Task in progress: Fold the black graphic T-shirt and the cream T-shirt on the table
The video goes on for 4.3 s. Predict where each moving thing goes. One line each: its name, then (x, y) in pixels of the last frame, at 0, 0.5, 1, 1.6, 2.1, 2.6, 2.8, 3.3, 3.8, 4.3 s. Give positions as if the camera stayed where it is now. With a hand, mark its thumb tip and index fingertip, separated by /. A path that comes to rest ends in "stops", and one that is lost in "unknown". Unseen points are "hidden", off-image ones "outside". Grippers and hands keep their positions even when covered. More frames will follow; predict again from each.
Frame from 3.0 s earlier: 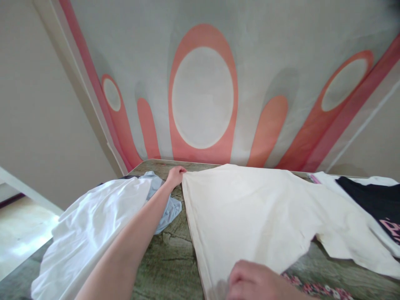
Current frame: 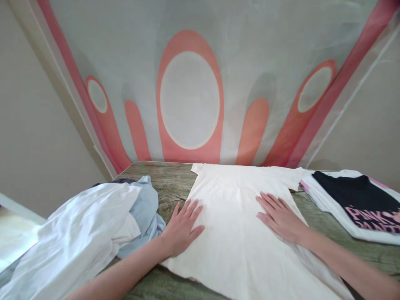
cream T-shirt: (236, 223) (240, 229) (238, 227) (236, 225) (244, 224) (236, 213) (234, 212) (237, 213) (236, 215) (242, 221)
left hand: (204, 228)/(205, 209) (209, 226)/(206, 207) (193, 194)/(189, 184) (231, 200)/(229, 188) (268, 207)/(261, 194) (300, 217)/(292, 201) (301, 218)/(294, 202) (303, 221)/(297, 204) (303, 222)/(296, 204) (269, 197)/(265, 187)

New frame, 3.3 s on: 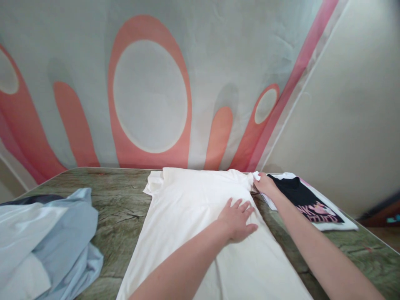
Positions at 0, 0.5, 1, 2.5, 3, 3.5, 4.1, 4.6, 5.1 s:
cream T-shirt: (203, 225) (201, 227) (208, 232) (215, 241) (212, 250) (204, 253) (205, 256) (204, 259) (200, 254)
left hand: (260, 226)/(255, 209) (260, 227)/(255, 209) (232, 204)/(230, 194) (205, 225)/(205, 207) (205, 233)/(211, 216) (199, 243)/(199, 218) (159, 216)/(160, 201) (149, 239)/(153, 219) (150, 252)/(151, 229)
right hand: (253, 179)/(257, 176) (250, 188)/(250, 181) (254, 188)/(252, 181) (248, 224)/(244, 206) (243, 225)/(238, 208) (212, 223)/(210, 206) (225, 226)/(223, 207) (241, 224)/(240, 207) (227, 231)/(224, 212)

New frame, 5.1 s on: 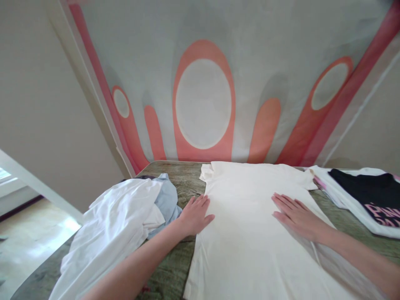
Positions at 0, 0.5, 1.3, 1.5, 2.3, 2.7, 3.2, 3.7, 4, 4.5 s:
cream T-shirt: (251, 225) (250, 217) (246, 210) (244, 207) (247, 209) (248, 210) (252, 212) stops
left hand: (214, 212)/(211, 200) (238, 198)/(236, 187) (235, 184)/(231, 175) (236, 183)/(233, 174) (208, 168)/(201, 164) (204, 170)/(202, 171) (197, 170)/(196, 166) (202, 170)/(191, 163) (200, 168)/(194, 162) (200, 168)/(196, 166)
right hand: (277, 213)/(273, 198) (259, 196)/(258, 186) (241, 182)/(240, 174) (247, 174)/(246, 168) (309, 174)/(309, 175) (308, 172)/(307, 171) (315, 172)/(314, 172) unknown

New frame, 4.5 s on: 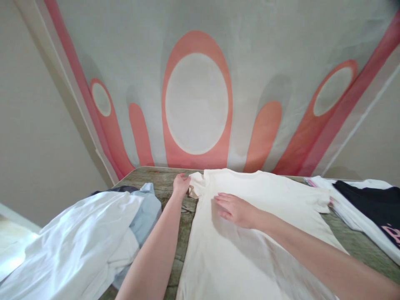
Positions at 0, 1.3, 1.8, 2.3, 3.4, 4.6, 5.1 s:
cream T-shirt: (250, 233) (265, 242) (283, 241) (270, 238) (266, 229) (265, 232) (268, 235)
left hand: (192, 179)/(187, 175) (226, 166)/(222, 166) (242, 165)/(241, 166) (228, 225)/(228, 210) (218, 172)/(219, 168) (222, 164)/(220, 158) (235, 188)/(240, 187)
right hand: (220, 213)/(214, 201) (248, 198)/(244, 195) (269, 289)/(251, 275) (260, 180)/(261, 177) (255, 177)/(256, 174) (252, 182)/(253, 173) (253, 184)/(251, 176)

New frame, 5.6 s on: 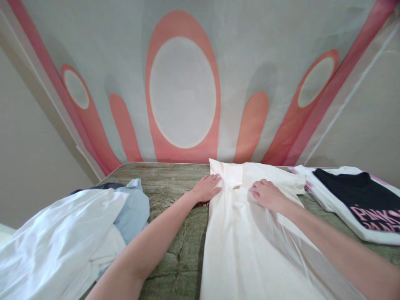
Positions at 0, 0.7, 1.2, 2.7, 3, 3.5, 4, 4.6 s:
left hand: (221, 188)/(223, 179) (209, 177)/(206, 174) (211, 176)/(206, 178) unknown
right hand: (252, 190)/(253, 189) (244, 191)/(241, 182) (233, 213)/(229, 206) (246, 286)/(241, 280) (260, 299)/(248, 288) outside (227, 188)/(221, 179) (231, 188)/(227, 182)

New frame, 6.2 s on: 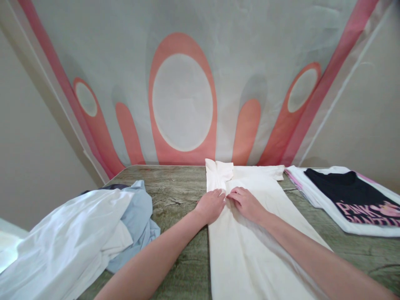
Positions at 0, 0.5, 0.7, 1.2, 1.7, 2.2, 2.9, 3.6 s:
cream T-shirt: (255, 228) (254, 227) (255, 226) (254, 227) (254, 225) (255, 226) (258, 231) (264, 236)
left hand: (226, 202)/(227, 195) (226, 203)/(226, 195) (226, 203)/(225, 195) (226, 203)/(227, 195) (226, 204)/(228, 197) (232, 214)/(229, 197) (223, 202)/(224, 192) (217, 215)/(221, 204)
right hand: (235, 200)/(227, 199) (230, 190)/(231, 194) (227, 192)/(229, 195) (229, 190)/(229, 193) (226, 180)/(230, 183) (229, 179)/(229, 179) (231, 210)/(223, 197) (235, 276)/(216, 247)

